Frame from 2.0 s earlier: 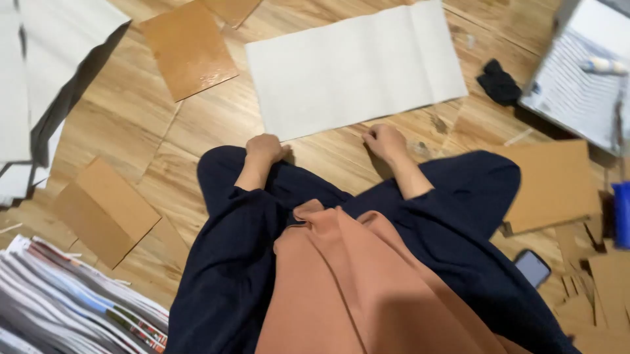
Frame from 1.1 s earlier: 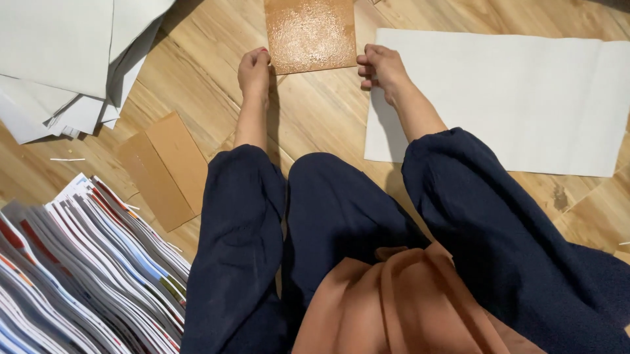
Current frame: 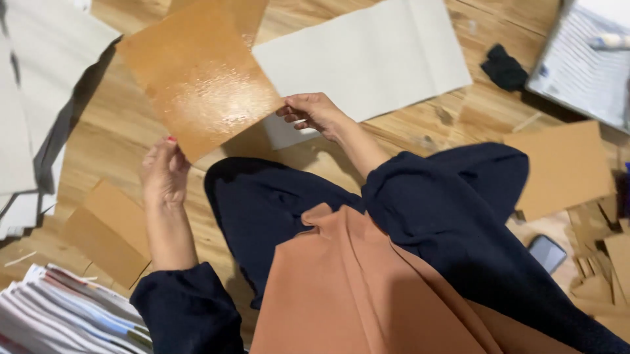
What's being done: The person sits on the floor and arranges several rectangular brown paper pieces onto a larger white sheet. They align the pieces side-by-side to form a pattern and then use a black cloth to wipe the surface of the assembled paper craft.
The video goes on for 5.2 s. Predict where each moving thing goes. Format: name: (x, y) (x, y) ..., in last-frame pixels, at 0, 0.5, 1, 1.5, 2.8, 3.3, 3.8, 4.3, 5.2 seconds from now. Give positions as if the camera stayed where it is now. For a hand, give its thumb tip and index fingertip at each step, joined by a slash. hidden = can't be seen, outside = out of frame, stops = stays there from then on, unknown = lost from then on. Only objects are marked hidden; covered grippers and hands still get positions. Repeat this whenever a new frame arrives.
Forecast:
large brown cardboard rectangle: (200, 79) (412, 95) (398, 71) (397, 38) (349, 54) (298, 79) stops
left hand: (176, 142)/(172, 141) (346, 142)/(350, 136) (366, 146)/(372, 140) (287, 84)/(285, 82) (273, 106)/(265, 96) (270, 110)/(269, 110) (274, 111)/(273, 110) stops
right hand: (286, 100)/(280, 104) (360, 114)/(355, 116) (371, 123)/(366, 126) (392, 62)/(399, 68) (376, 75)/(378, 79) (340, 84)/(345, 84) (338, 85)/(343, 84) stops

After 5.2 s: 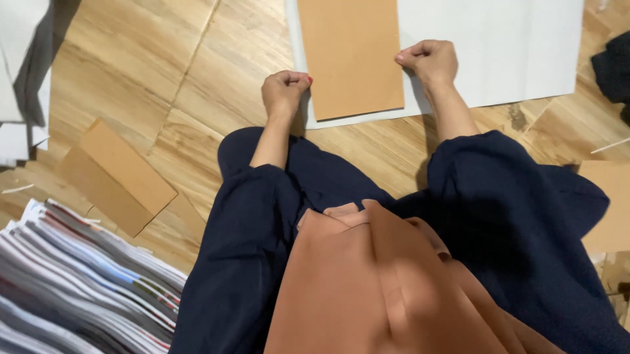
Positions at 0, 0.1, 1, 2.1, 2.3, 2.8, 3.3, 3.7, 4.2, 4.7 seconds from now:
large brown cardboard rectangle: (350, 51) (352, 53) (354, 60) (353, 50) (353, 49) (353, 51) (354, 53) (354, 55) (313, 61) (306, 59)
large white paper sheet: (437, 37) (437, 37) (437, 37) (437, 37) (437, 37) (437, 37) (437, 37) (437, 37) (403, 63) (391, 60)
left hand: (308, 80)/(308, 78) (309, 81)/(308, 79) (309, 78)/(309, 78) (310, 80)/(309, 80) (310, 81)/(310, 82) (311, 81)/(309, 81) (317, 80)/(309, 60) (355, 117)/(365, 92) (316, 106)/(307, 85) (355, 120)/(363, 87)
right hand: (394, 58)/(401, 56) (395, 59)/(402, 56) (394, 59)/(403, 57) (397, 59)/(406, 58) (398, 60)/(406, 58) (398, 58)/(407, 59) (423, 53)/(419, 50) (470, 90)/(487, 69) (454, 107)/(475, 87) (448, 105)/(479, 77)

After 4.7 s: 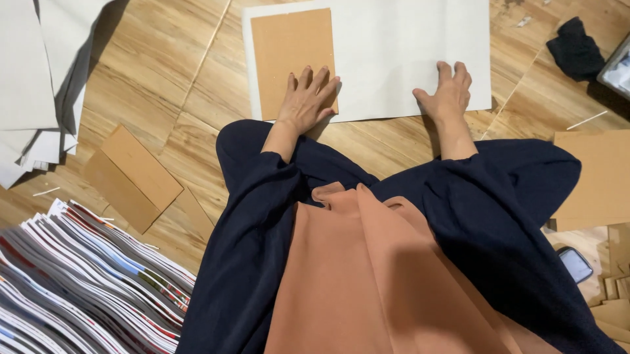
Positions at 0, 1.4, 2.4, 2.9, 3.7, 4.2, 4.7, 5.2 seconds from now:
narrow brown cardboard strip: (126, 186) (126, 186) (126, 186) (126, 186) (126, 186) (129, 170) (118, 175) (112, 174)
left hand: (334, 110)/(338, 78) (312, 82)/(318, 16) (210, 95)/(182, 76) (116, 185)/(91, 204) (198, 99)/(172, 105) (162, 132)/(142, 144) (144, 184)/(130, 203) (130, 181)/(126, 201)
right hand: (416, 91)/(440, 65) (336, 89)/(323, 65) (310, 82)/(311, 65) (319, 118)/(316, 88) (557, 79)/(595, 75) (523, 76)/(560, 57) (525, 68)/(560, 52) (526, 66)/(560, 51)

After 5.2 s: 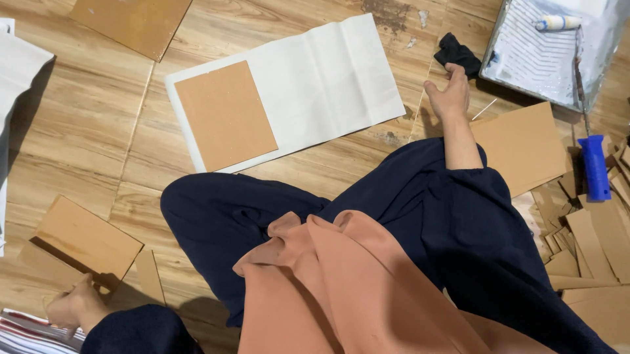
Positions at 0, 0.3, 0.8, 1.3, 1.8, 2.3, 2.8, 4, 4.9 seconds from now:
narrow brown cardboard strip: (59, 267) (50, 263) (61, 154) (285, 104) (305, 116) (309, 116) (310, 117) (267, 89) (261, 93)
left hand: (82, 270)/(80, 293) (62, 280)/(60, 291) (89, 184)/(83, 182) (281, 145)/(280, 146) (300, 155)/(298, 154) (303, 155)/(302, 155) (305, 156)/(302, 155) (259, 122)/(248, 99) (277, 142)/(259, 100)
right hand: (427, 82)/(448, 66) (427, 82)/(447, 67) (419, 84)/(425, 75) (331, 131)/(330, 131) (325, 137)/(328, 134) (324, 138)/(325, 133) (324, 129)/(325, 133) (288, 108)/(293, 105) (284, 111)/(287, 109)

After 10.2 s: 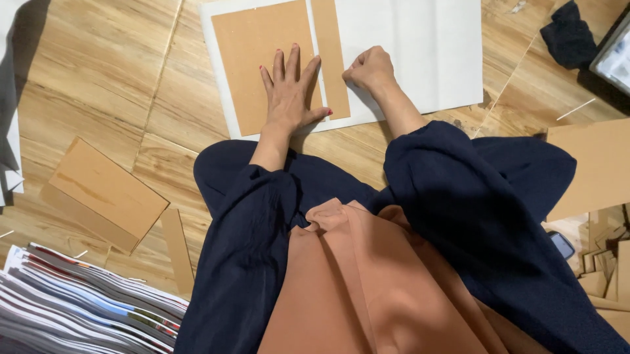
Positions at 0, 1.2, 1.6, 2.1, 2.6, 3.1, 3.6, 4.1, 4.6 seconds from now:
narrow brown cardboard strip: (89, 218) (89, 218) (89, 218) (89, 218) (89, 218) (89, 218) (84, 214) (62, 229) (289, 116)
left hand: (328, 113)/(318, 56) (305, 122)/(301, 126) (301, 135)/(296, 141) (298, 126)/(294, 137) (296, 132)/(289, 141) (87, 233)/(73, 240) (108, 222)/(91, 241) (82, 234)/(78, 246) (282, 154)/(290, 142)
right hand: (349, 80)/(358, 78) (440, 95)/(436, 97) (424, 114)/(431, 113) (436, 112)/(422, 127) (411, 116)/(406, 120) (288, 154)/(286, 162) (225, 232)/(219, 221) (233, 222)/(228, 214) (314, 141)/(310, 133)

